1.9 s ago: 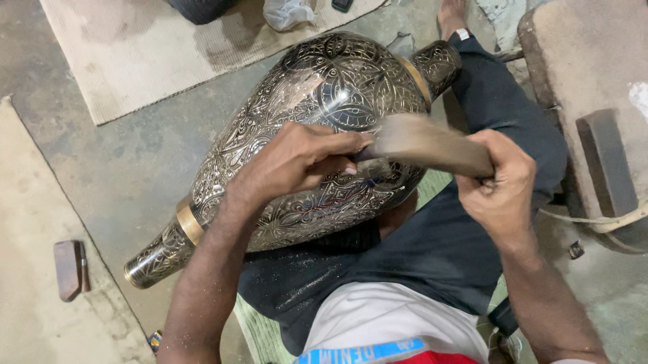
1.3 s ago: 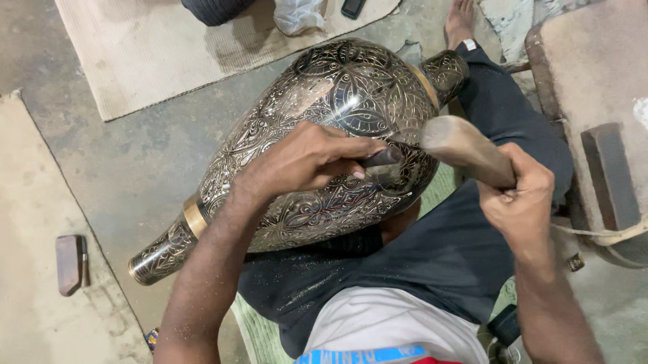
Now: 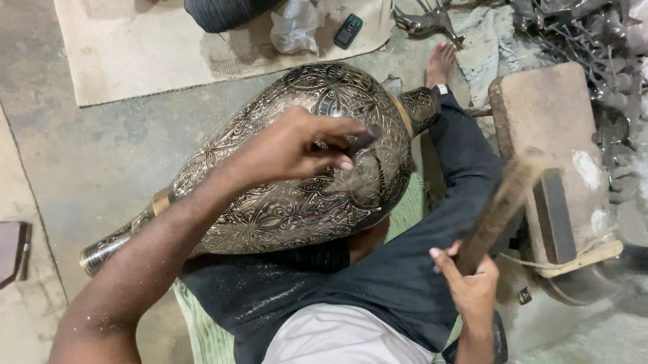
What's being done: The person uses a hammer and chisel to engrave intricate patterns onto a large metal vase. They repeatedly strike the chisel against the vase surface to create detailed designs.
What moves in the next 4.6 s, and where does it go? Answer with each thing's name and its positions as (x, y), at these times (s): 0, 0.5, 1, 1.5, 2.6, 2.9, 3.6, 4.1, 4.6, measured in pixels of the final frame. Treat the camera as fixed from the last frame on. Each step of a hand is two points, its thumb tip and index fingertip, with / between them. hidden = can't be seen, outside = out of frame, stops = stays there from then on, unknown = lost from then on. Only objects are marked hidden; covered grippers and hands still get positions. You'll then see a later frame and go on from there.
dark steel chisel: (361, 140) (376, 171) (365, 163) (369, 163) (374, 160) (369, 162) (374, 169) (372, 171) (380, 173)
wooden mallet stick: (496, 217) (414, 207) (417, 175) (498, 165) (447, 180) (490, 183) (454, 162) (431, 183) (512, 195)
left hand: (346, 163)/(364, 134) (361, 185)/(380, 167) (354, 176)/(370, 153) (357, 176)/(371, 157) (357, 173)/(375, 153) (355, 175)/(370, 154) (363, 182)/(381, 158) (361, 182)/(382, 164) (360, 182)/(388, 160)
right hand: (435, 251)/(448, 250) (404, 252)/(412, 239) (428, 222)/(439, 198) (440, 204)/(449, 200) (466, 213)/(472, 202) (460, 205)/(468, 203) (435, 205)/(444, 190) (454, 208)/(456, 196) (455, 207)/(463, 205)

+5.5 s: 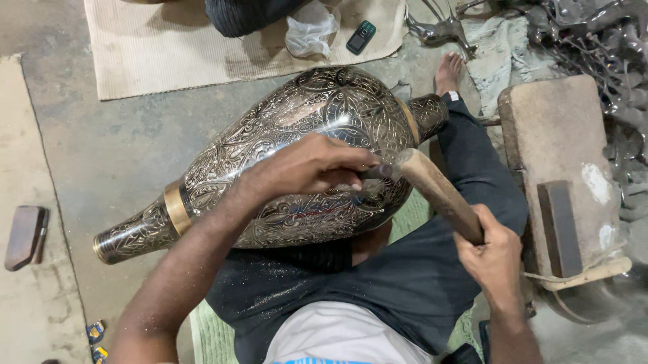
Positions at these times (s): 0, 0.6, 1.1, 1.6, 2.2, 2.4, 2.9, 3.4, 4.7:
dark steel chisel: (375, 172) (374, 184) (374, 188) (378, 196) (379, 199) (376, 200) (375, 201) (375, 192) (373, 193)
wooden mallet stick: (443, 197) (422, 189) (422, 201) (458, 207) (489, 228) (444, 221) (474, 238) (447, 212) (514, 228)
left hand: (360, 184)/(380, 167) (361, 199)/(381, 181) (362, 199)/(374, 186) (361, 203)/(381, 187) (359, 208)/(379, 192) (359, 209)/(376, 193) (361, 206)/(377, 193) (361, 200)/(376, 188) (361, 200)/(377, 188)
right hand: (460, 226)/(464, 212) (424, 230)/(433, 217) (433, 225)/(439, 216) (436, 221)/(445, 216) (433, 227)/(441, 235) (443, 239)/(450, 230) (452, 235)/(459, 240) (440, 235)/(452, 237) (433, 239)/(450, 239)

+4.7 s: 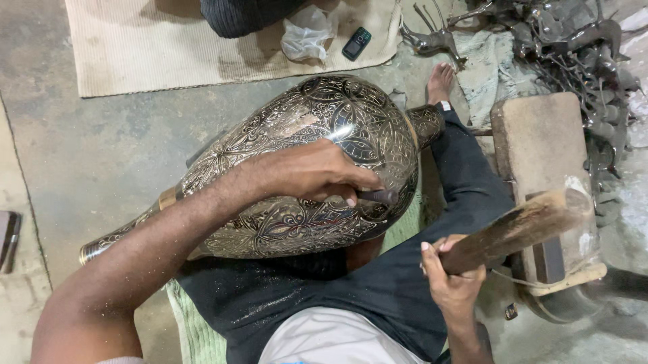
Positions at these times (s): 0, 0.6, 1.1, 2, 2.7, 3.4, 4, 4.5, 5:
large engraved metal vase: (290, 174) (290, 174) (290, 174) (290, 174) (290, 174) (290, 174) (273, 183) (275, 182) (281, 180)
dark steel chisel: (373, 196) (372, 197) (374, 203) (374, 210) (369, 198) (30, 203) (58, 257) (70, 248) (57, 255)
wooden mallet stick: (506, 235) (433, 220) (454, 230) (428, 240) (414, 225) (386, 268) (363, 303) stops
left hand: (361, 203)/(377, 191) (355, 208)/(376, 191) (357, 211)/(379, 194) (356, 211)/(377, 200) (356, 199)/(376, 193) (61, 206)/(42, 196) (39, 248)/(77, 222) (39, 252)/(78, 235) (51, 246)/(72, 246)
right hand: (429, 243)/(445, 243) (419, 245)/(430, 244) (419, 247)/(430, 251) (404, 250)/(416, 251) (393, 256)/(403, 252) unknown

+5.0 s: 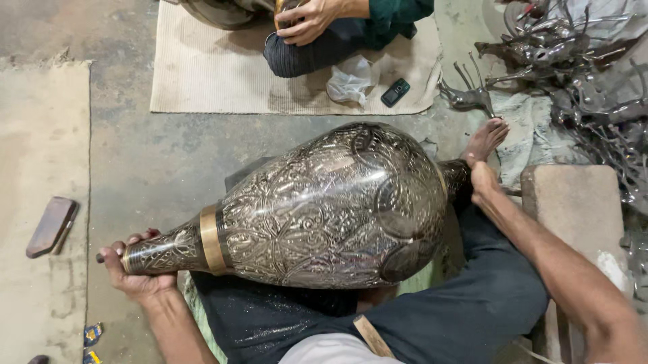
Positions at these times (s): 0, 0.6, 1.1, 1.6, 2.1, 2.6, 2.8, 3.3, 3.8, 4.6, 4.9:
large engraved metal vase: (314, 214) (317, 209) (322, 185) stops
dark steel chisel: (105, 257) (118, 247) (102, 210) (343, 214) (383, 221) (382, 227) (379, 227) (384, 226) (382, 229) (377, 225) (375, 223)
wooden mallet stick: (376, 339) (376, 339) (376, 339) outside (469, 313) (454, 276) (451, 272) (460, 266) (443, 264) (460, 286) (450, 263)
left hand: (102, 248)/(119, 251) (119, 243)/(133, 241) (126, 212)/(113, 203) (350, 231)/(350, 206) (379, 233)/(391, 212) (376, 234)/(390, 218) (374, 232)/(387, 217) (375, 233)/(389, 218) (380, 237)/(386, 224) (375, 239)/(386, 224) (373, 228)/(386, 218)
right hand: (458, 136)/(456, 146) (463, 154)/(463, 153) outside outside (438, 352)/(448, 336) (449, 320)/(468, 295) (454, 315)/(474, 292) (453, 307)/(470, 302) (454, 303)/(471, 291) (476, 301)/(484, 292) (445, 300)/(468, 291)

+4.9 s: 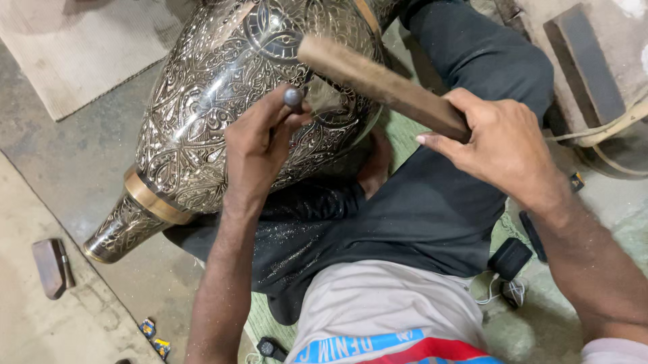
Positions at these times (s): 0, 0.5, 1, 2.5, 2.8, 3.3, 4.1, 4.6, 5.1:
dark steel chisel: (295, 101) (293, 101) (292, 99) (307, 103) (289, 108) (294, 107) (300, 105) (306, 107) (311, 110)
wooden mallet stick: (388, 89) (414, 58) (340, 72) (378, 86) (377, 84) (342, 106) (367, 86) (378, 100) (436, 76)
left hand: (299, 109)/(299, 87) (301, 108)/(295, 84) (297, 106)/(296, 86) (306, 118)/(305, 95) (294, 116)/(285, 93) (293, 113)/(289, 96) (303, 116)/(299, 91) (306, 119)/(306, 98) (306, 124)/(309, 96)
right hand: (428, 142)/(449, 116) (419, 110)/(430, 98) (411, 118)/(417, 95) (438, 115)/(442, 103) (422, 133)/(436, 110) (417, 138)/(430, 110) (437, 112)/(436, 95) (446, 125)/(434, 102) (427, 124)/(431, 107)

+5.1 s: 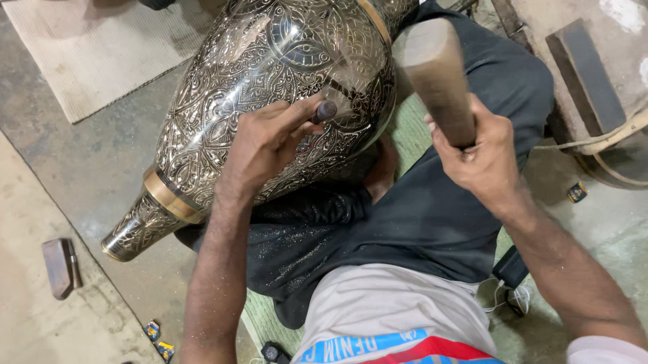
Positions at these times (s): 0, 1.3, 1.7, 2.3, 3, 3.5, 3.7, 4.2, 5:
dark steel chisel: (322, 113) (340, 126) (344, 129) (350, 133) (344, 138) (333, 130) (264, 107) (278, 132) (279, 135)
wooden mallet stick: (442, 84) (440, 100) (439, 107) (419, 125) (403, 140) (410, 140) (486, 121) (380, 115) (296, 112)
left hand: (316, 126)/(321, 100) (324, 142)/(340, 116) (329, 145)/(349, 118) (330, 149)/(351, 127) (328, 149)/(346, 136) (309, 134)/(339, 130) (275, 115)/(268, 93) (289, 135)/(275, 116) (289, 133)/(280, 118)
right hand: (434, 129)/(437, 112) (426, 140)/(428, 125) (423, 143)/(430, 124) (425, 152)/(435, 134) (428, 167)/(436, 148) (441, 174)/(448, 158) (440, 186)/(459, 155) (423, 153)/(436, 129) (391, 137)/(396, 110)

